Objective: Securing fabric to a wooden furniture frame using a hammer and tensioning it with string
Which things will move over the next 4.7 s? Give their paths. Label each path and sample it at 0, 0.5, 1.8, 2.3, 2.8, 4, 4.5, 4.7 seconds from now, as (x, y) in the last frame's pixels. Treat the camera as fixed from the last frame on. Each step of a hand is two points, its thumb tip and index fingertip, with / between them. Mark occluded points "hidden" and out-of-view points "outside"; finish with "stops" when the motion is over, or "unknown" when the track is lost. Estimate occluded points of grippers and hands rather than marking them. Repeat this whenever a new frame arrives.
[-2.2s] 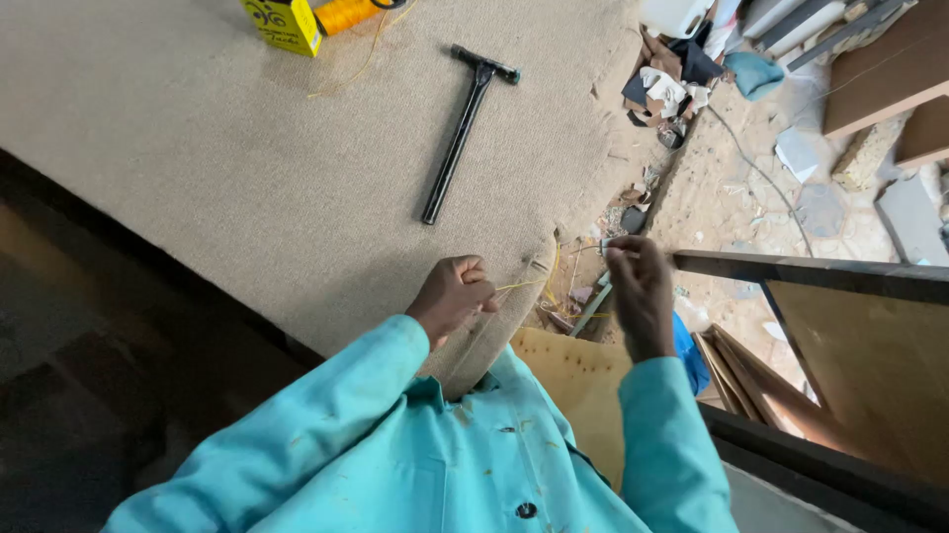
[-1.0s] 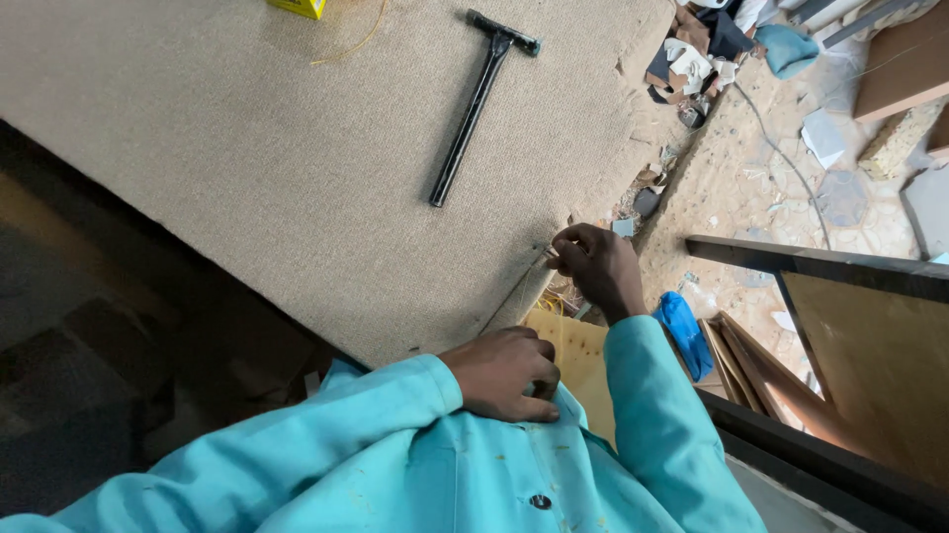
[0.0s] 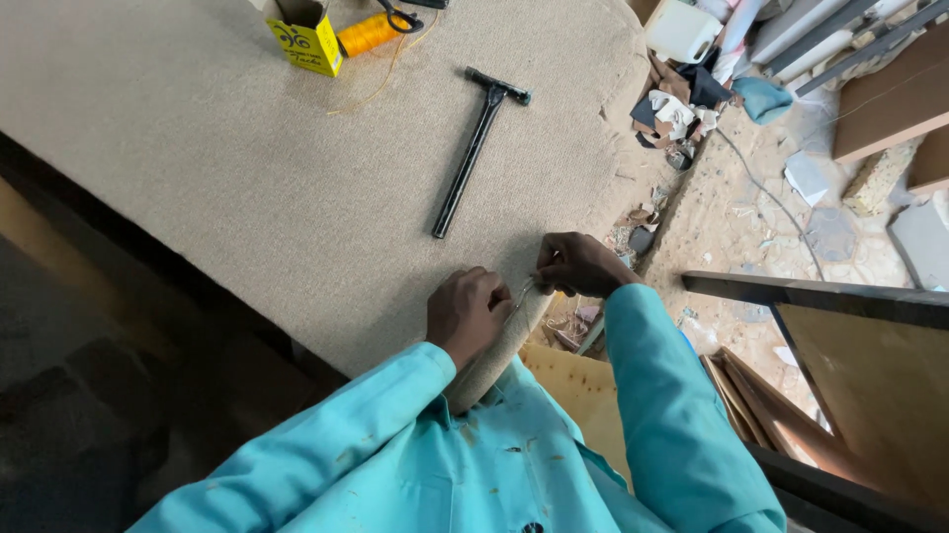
curved metal needle: (531, 278) (534, 279) hidden hidden hidden (863, 378) (582, 325) (547, 304)
yellow sewing thread: hidden hidden hidden hidden hidden (644, 369) (515, 381) (519, 366)
left hand: (508, 304)/(500, 301) (508, 321)/(502, 305) (525, 320)/(512, 301) (523, 320)/(509, 314) (517, 317)/(508, 318) (516, 323)/(481, 327) (491, 343)/(470, 347) (493, 356)/(471, 357)
right hand: (542, 282)/(540, 276) (544, 287)/(541, 284) (531, 306)/(548, 277) (529, 302)/(540, 278) (520, 323)/(530, 283) (877, 399)/(865, 400) (601, 332)/(603, 323) (563, 304)/(562, 302)

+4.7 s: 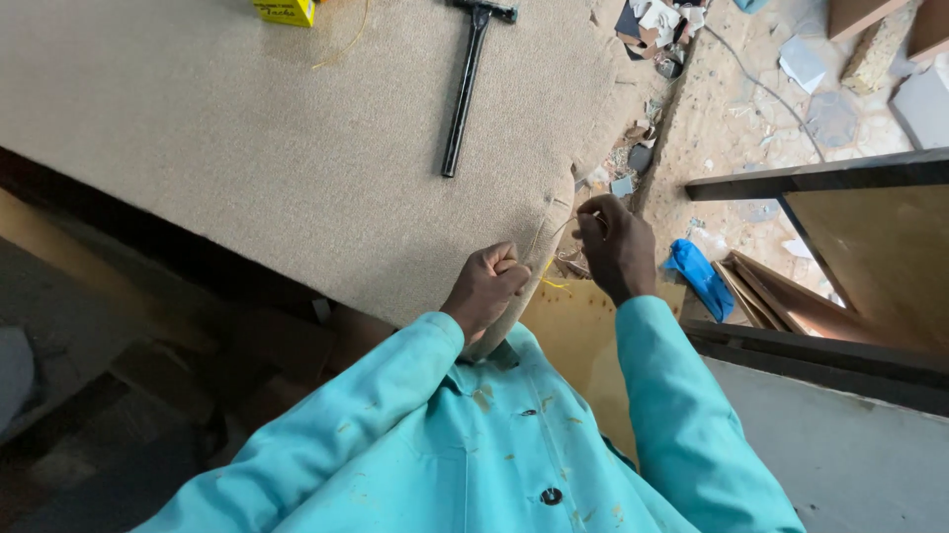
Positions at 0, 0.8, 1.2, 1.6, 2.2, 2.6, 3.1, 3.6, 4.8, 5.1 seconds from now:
curved metal needle: (568, 221) (555, 207) (553, 210) (552, 209) (549, 214) (547, 219) hidden hidden hidden (544, 226)
yellow sewing thread: (552, 283) (555, 275) (561, 276) (559, 273) (563, 265) (561, 252) (564, 249) hidden (539, 292) (531, 294)
left hand: (525, 277)/(505, 280) (543, 289)/(521, 293) (543, 290)/(522, 293) (558, 324)/(548, 314) (517, 238)/(517, 235) (524, 238)/(515, 231) (529, 262)/(526, 242) (517, 256)/(507, 261) (511, 267)/(489, 274) (517, 286)/(496, 291)
right hand: (584, 218)/(583, 217) (566, 206)/(561, 204) (563, 208)/(561, 206) (562, 206)/(557, 208) (548, 219)/(560, 210) (555, 223)/(555, 216) (558, 205)/(562, 206) (526, 258)/(528, 224) (647, 228)/(647, 216) (560, 222)/(560, 221)

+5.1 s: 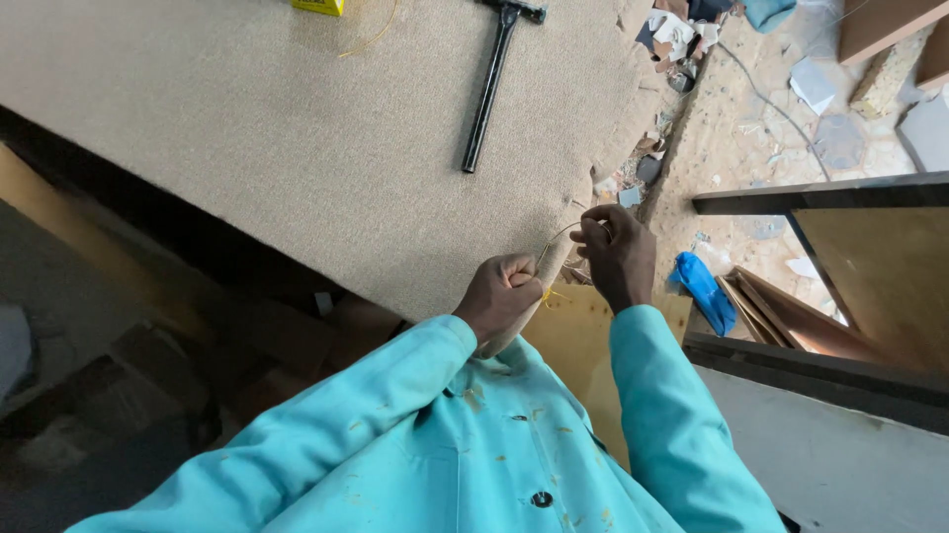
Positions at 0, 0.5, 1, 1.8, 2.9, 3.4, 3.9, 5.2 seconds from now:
curved metal needle: (565, 228) (566, 219) (562, 226) (545, 236) hidden (521, 273) (618, 231) (663, 207)
yellow sewing thread: (550, 295) (556, 295) (565, 285) (547, 257) hidden (567, 246) (553, 239) (548, 230)
left hand: (537, 285)/(516, 289) (550, 306)/(533, 308) (574, 315)/(561, 311) (527, 266)/(525, 241) (527, 265)/(522, 258) (524, 261)/(515, 277) (573, 313)/(544, 301) (566, 270)/(529, 285)
right hand: (581, 224)/(582, 223) (577, 217)/(574, 216) (567, 220)/(567, 220) (557, 225)/(553, 220) (531, 266)/(530, 255) (525, 283)/(523, 285) (646, 241)/(632, 244) (683, 222)/(675, 220)

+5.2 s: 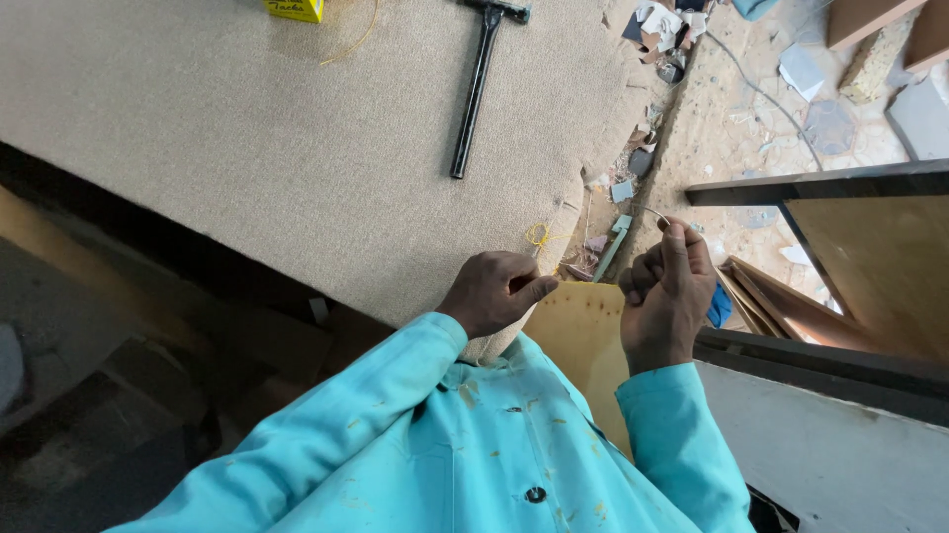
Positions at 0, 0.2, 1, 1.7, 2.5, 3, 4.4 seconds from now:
curved metal needle: (654, 212) (650, 213) (645, 210) (641, 212) (639, 214) (638, 215) (644, 244)
yellow sewing thread: (538, 237) (537, 238) (538, 235) (540, 237) (540, 237) (541, 238) (536, 267)
left hand: (558, 277)/(521, 293) (557, 278)/(520, 291) (555, 279)/(520, 289) (557, 279)/(518, 289) (555, 279)/(517, 292) (555, 280)/(518, 290) (530, 355)/(508, 356)
right hand: (675, 227)/(666, 224) (671, 225)/(662, 224) (668, 222)/(656, 226) (663, 224)/(654, 226) (661, 224)/(651, 227) (659, 225)/(651, 228) (673, 258)/(668, 265)

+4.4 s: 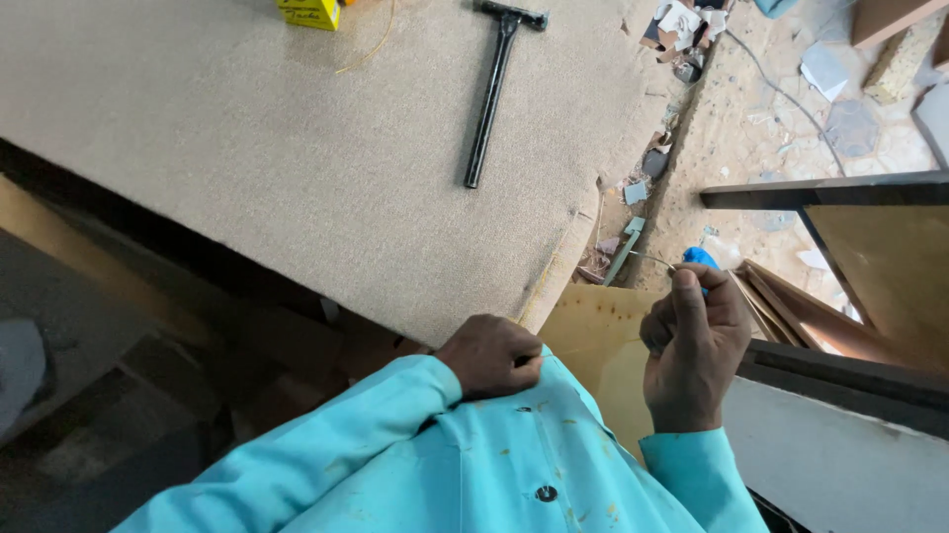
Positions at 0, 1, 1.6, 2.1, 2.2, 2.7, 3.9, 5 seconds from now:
curved metal needle: (655, 258) (588, 265) hidden hidden hidden (557, 243) (549, 258) (508, 291)
yellow sewing thread: (544, 277) (557, 321) (701, 273) (896, 271) (672, 290) (564, 297) (562, 295) (557, 270)
left hand: (536, 364)/(513, 365) (543, 302)/(527, 307) (512, 317)/(492, 313) (543, 322)/(510, 324) (563, 322)/(530, 329) (583, 333)/(552, 350) (528, 281)/(522, 273) (533, 301)/(518, 306)
right hand: (685, 272)/(679, 279) (593, 264)/(594, 258) (939, 209)/outside (895, 152)/(886, 146) (807, 166)/(798, 163) (566, 242)/(567, 240) (556, 262)/(557, 257) (529, 327)/(521, 311)

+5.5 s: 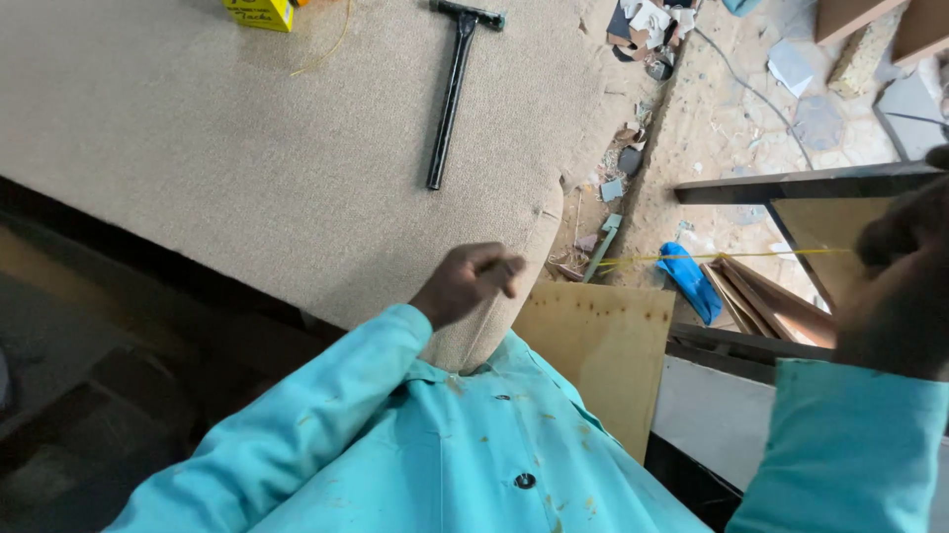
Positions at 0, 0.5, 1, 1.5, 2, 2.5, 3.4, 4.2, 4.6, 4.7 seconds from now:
curved metal needle: (509, 276) (537, 263) (522, 261) (520, 263) (523, 261) (519, 264) (511, 266) (518, 270) hidden hidden
yellow sewing thread: (712, 256) (525, 327) (524, 325) (525, 310) (528, 311) (523, 313) (527, 305) hidden hidden hidden
left hand: (520, 262)/(509, 288) (465, 322)/(447, 323) (479, 332)/(462, 333) (495, 310)/(480, 311) (484, 312)/(483, 296) (483, 311)/(485, 294) (487, 310)/(474, 312) (507, 323)/(492, 324) (564, 363)/(563, 342) (539, 324)/(542, 307)
right hand: (938, 210)/(884, 228) (560, 258)/(556, 253) (531, 259)/(527, 258) (529, 258)/(524, 257) (532, 257)/(527, 256) (522, 261)/(531, 257) (522, 257)/(520, 251) (531, 268)/(534, 262) (518, 259)/(520, 260) (522, 260)/(522, 262)

